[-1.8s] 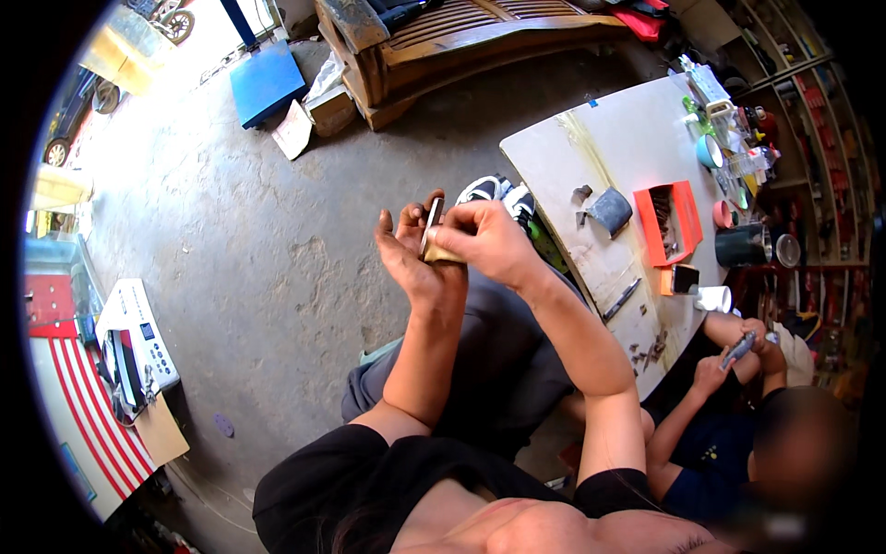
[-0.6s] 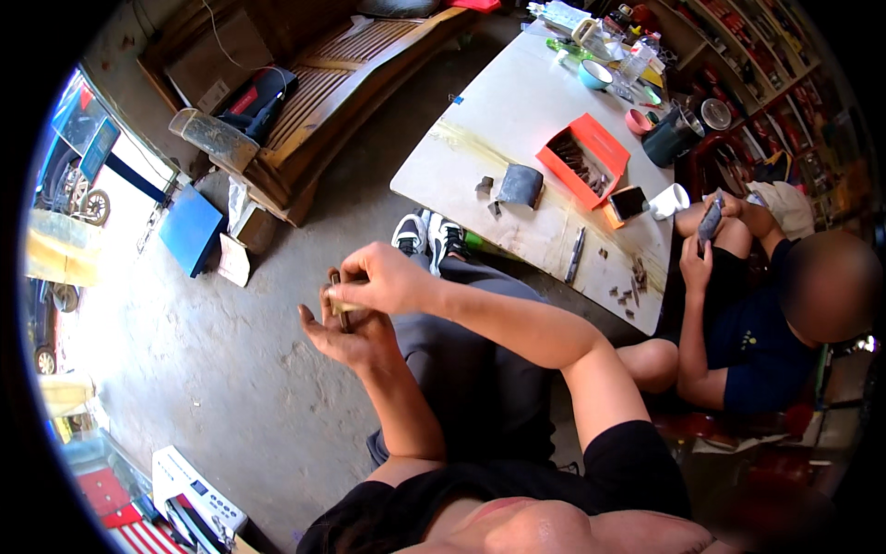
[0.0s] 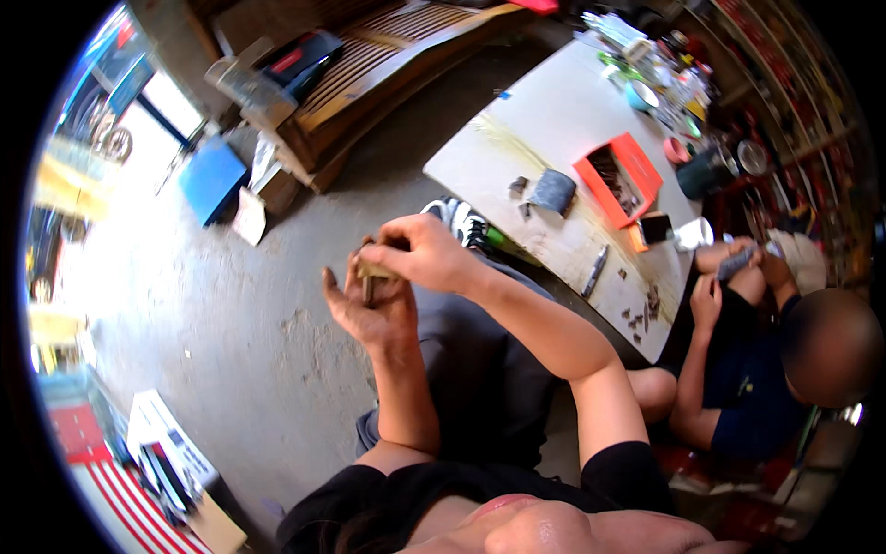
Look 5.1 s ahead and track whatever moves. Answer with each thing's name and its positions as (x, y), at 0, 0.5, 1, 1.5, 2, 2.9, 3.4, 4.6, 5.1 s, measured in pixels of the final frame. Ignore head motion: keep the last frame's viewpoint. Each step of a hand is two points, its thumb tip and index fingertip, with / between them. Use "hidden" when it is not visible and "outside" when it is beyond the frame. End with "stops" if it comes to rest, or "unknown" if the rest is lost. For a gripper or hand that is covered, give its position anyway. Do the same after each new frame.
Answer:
small dark wooden stick: (368, 280) (370, 276) (368, 275) (364, 279) (342, 274) (354, 263) (345, 263) (339, 267) (377, 254)
folded tan sandpaper piece: (375, 267) (378, 252) (380, 250) (378, 255) (370, 264) (372, 276) (369, 271) (367, 272) (394, 258)
left hand: (326, 271)/(359, 252) (332, 275)/(356, 263) (329, 275)/(355, 266) (327, 280)/(351, 269) (320, 278)/(342, 246) (309, 279)/(340, 265) (307, 278)/(335, 240) (324, 264)/(341, 237) (329, 260)/(361, 249)
right hand: (368, 253)/(383, 259) (374, 258)/(384, 262) (371, 260)/(383, 265) (367, 264)/(382, 273) (358, 283)/(365, 271) (357, 297)/(364, 287) (358, 298)/(368, 279) (358, 297)/(366, 284) (376, 275)/(392, 271)

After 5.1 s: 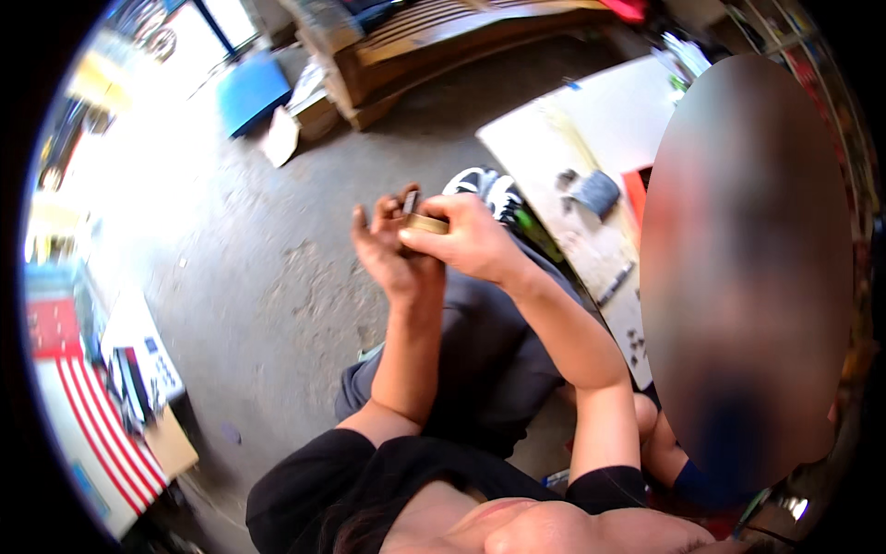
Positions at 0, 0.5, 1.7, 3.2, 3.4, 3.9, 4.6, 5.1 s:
small dark wooden stick: (408, 216) (400, 232) (396, 223) (375, 232) (371, 229) (384, 235) (365, 227) (366, 226)
folded tan sandpaper piece: (428, 224) (425, 218) (412, 228) (410, 211) (401, 228) (419, 214) (396, 210) (394, 208)
left hand: (356, 212)/(394, 207) (345, 221)/(387, 221) (349, 221)/(383, 220) (348, 218)/(382, 195) (346, 221)/(378, 192) (354, 220)/(385, 196) (340, 220)/(362, 194) (343, 220)/(364, 191)
right hand: (407, 239)/(422, 238) (404, 227)/(416, 231) (398, 240)/(411, 238) (389, 233)/(401, 224) (382, 246)/(394, 235) (398, 230)/(413, 222) (375, 230)/(402, 223) (375, 227)/(399, 220)

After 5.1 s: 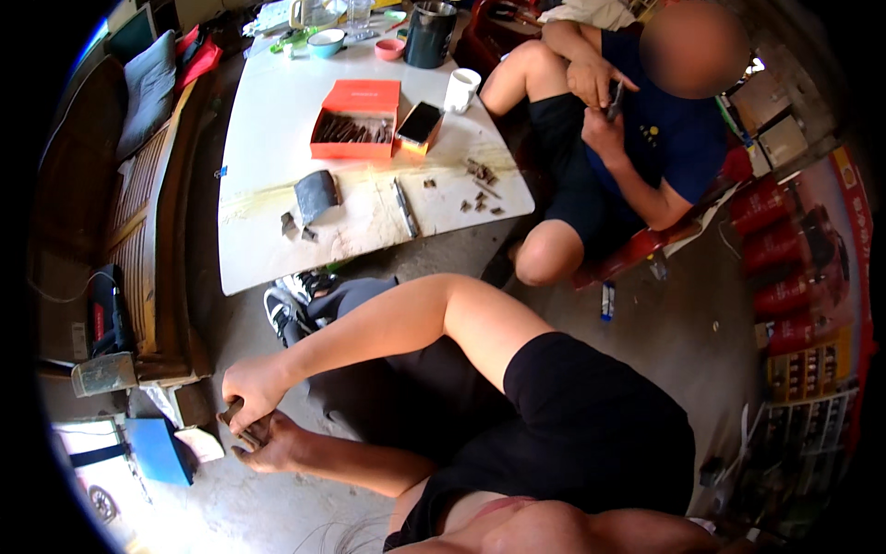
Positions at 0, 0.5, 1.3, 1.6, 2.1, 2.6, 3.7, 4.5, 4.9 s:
folded tan sandpaper piece: (233, 409) (233, 412) (233, 413) (232, 414) (230, 410) (256, 423) hidden (222, 506) (223, 401)
left hand: (231, 449)/(220, 419) (230, 451)/(220, 421) (231, 448)/(220, 422) (229, 450)/(219, 424) (229, 440)/(215, 409) (238, 448)/(240, 430) stops
right hand: (238, 432)/(247, 406) (238, 436)/(246, 409) (237, 436)/(249, 409) (237, 438)/(247, 412) (236, 430)/(243, 406) (248, 429)/(266, 421) (284, 536)/(282, 533) (231, 500)/(225, 482) (219, 406)/(238, 405)

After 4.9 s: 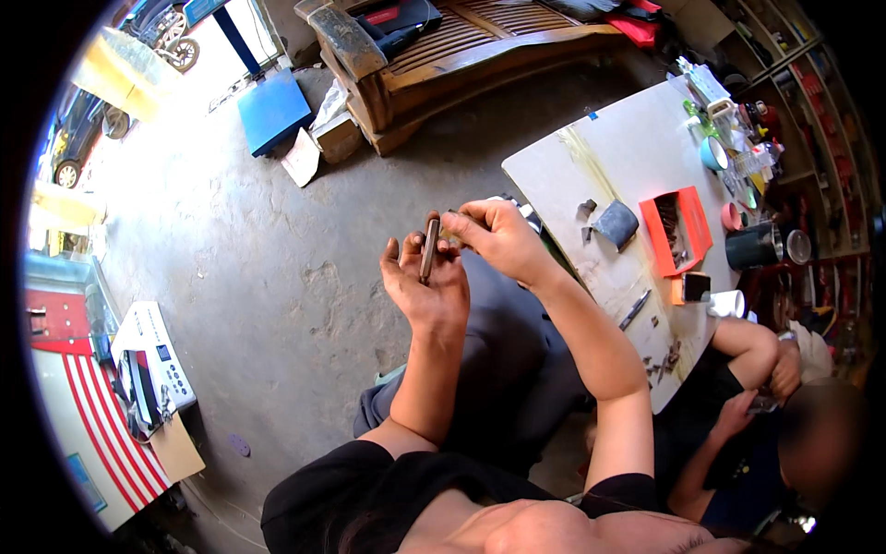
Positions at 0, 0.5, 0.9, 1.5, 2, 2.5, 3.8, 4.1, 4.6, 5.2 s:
small dark wooden stick: (429, 251) (434, 256) (407, 252) (396, 242) (406, 241) (400, 241) (403, 241) (396, 242) (396, 232) (441, 253)
folded tan sandpaper piece: (451, 222) (448, 255) (423, 254) (427, 227) (437, 228) (435, 227) (434, 220) (430, 221) (436, 223) (458, 237)
left hand: (392, 243)/(416, 242) (393, 246)/(419, 248) (372, 241)/(404, 233) (369, 230)/(398, 205) (375, 233)/(405, 208) (378, 228)/(402, 205) (378, 228)/(403, 200) (372, 227)/(396, 202) (373, 225)/(398, 199) (392, 229)/(427, 238)
right hand: (446, 220)/(451, 240) (441, 247)/(446, 261) (421, 241)/(431, 246) (417, 235)/(422, 235) (425, 237)/(428, 235) (422, 238)/(427, 238) (415, 242)/(423, 240) (415, 241)/(422, 241) (427, 242)/(432, 233) (451, 226)/(461, 238)

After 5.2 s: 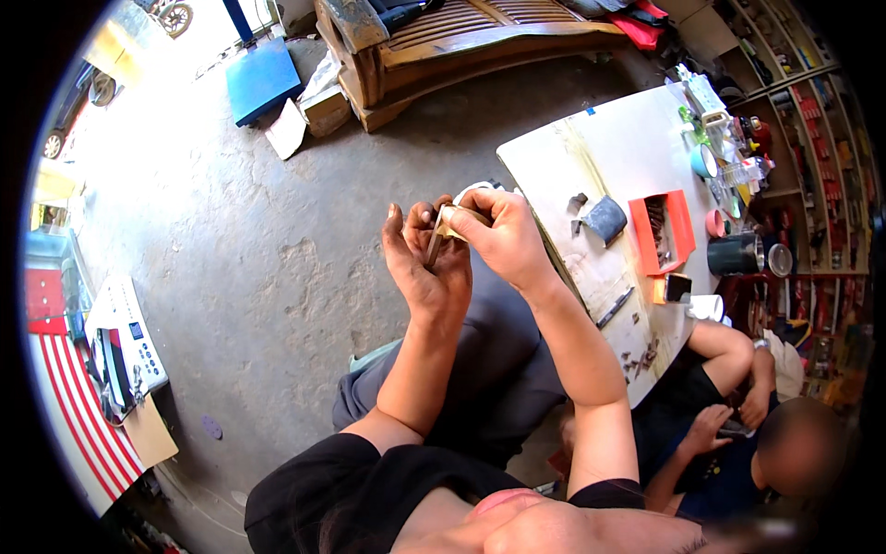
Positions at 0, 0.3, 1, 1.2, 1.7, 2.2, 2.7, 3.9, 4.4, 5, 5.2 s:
small dark wooden stick: (436, 240) (426, 235) (419, 233) (410, 236) (388, 232) (401, 221) (419, 233) (440, 231) (440, 244) (429, 238) (419, 240)
folded tan sandpaper piece: (455, 224) (443, 227) (441, 235) (473, 185) (461, 225) (466, 209) (459, 194) (459, 238) (466, 222) (444, 247) (435, 256)
left hand: (386, 211)/(423, 223) (376, 210)/(413, 222) (378, 219)/(413, 216) (378, 219)/(415, 207) (384, 213)/(412, 190) (385, 207)/(411, 189) (384, 221)/(426, 208) (386, 217)/(427, 224) (392, 219)/(435, 217) (378, 225)/(417, 225) (367, 229)/(408, 227)
right hand: (449, 213)/(457, 226) (436, 216)/(445, 230) (427, 231)/(439, 239) (481, 177)/(471, 204) (446, 232)/(464, 226) (449, 219)/(461, 214) (445, 197)/(454, 198) (436, 240)/(458, 240) (448, 221)/(460, 234) (429, 250)/(444, 251) (419, 258)/(434, 259)

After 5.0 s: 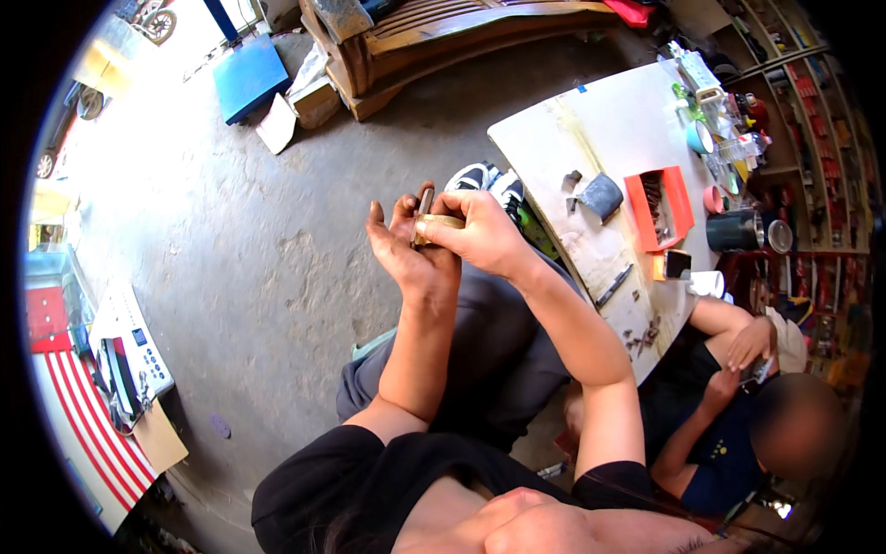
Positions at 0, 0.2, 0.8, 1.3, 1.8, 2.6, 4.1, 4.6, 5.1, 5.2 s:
small dark wooden stick: (422, 217) (413, 220) (387, 207) (384, 205) (380, 205) (377, 198) hidden (382, 186) (379, 195) (382, 202)
folded tan sandpaper piece: (438, 226) (429, 235) (410, 215) (419, 200) (405, 214) (403, 205) (403, 203) (405, 200) (397, 204) (406, 195)
left hand: (370, 207)/(410, 205) (359, 211)/(401, 207) (368, 193)/(394, 171) (356, 194)/(391, 172) (354, 200)/(387, 170) (349, 193)/(379, 170) (361, 191)/(380, 176) (378, 177)/(401, 166) (366, 180)/(391, 167) (365, 179)/(392, 166)
right hand: (422, 229)/(438, 230) (413, 237)/(428, 239) (397, 239)/(409, 226) (399, 224)/(410, 215) (389, 238)/(402, 225) (387, 228)/(397, 215) (390, 225)/(401, 210) (391, 221)/(404, 209) (387, 221)/(398, 208) (390, 214)/(401, 201)

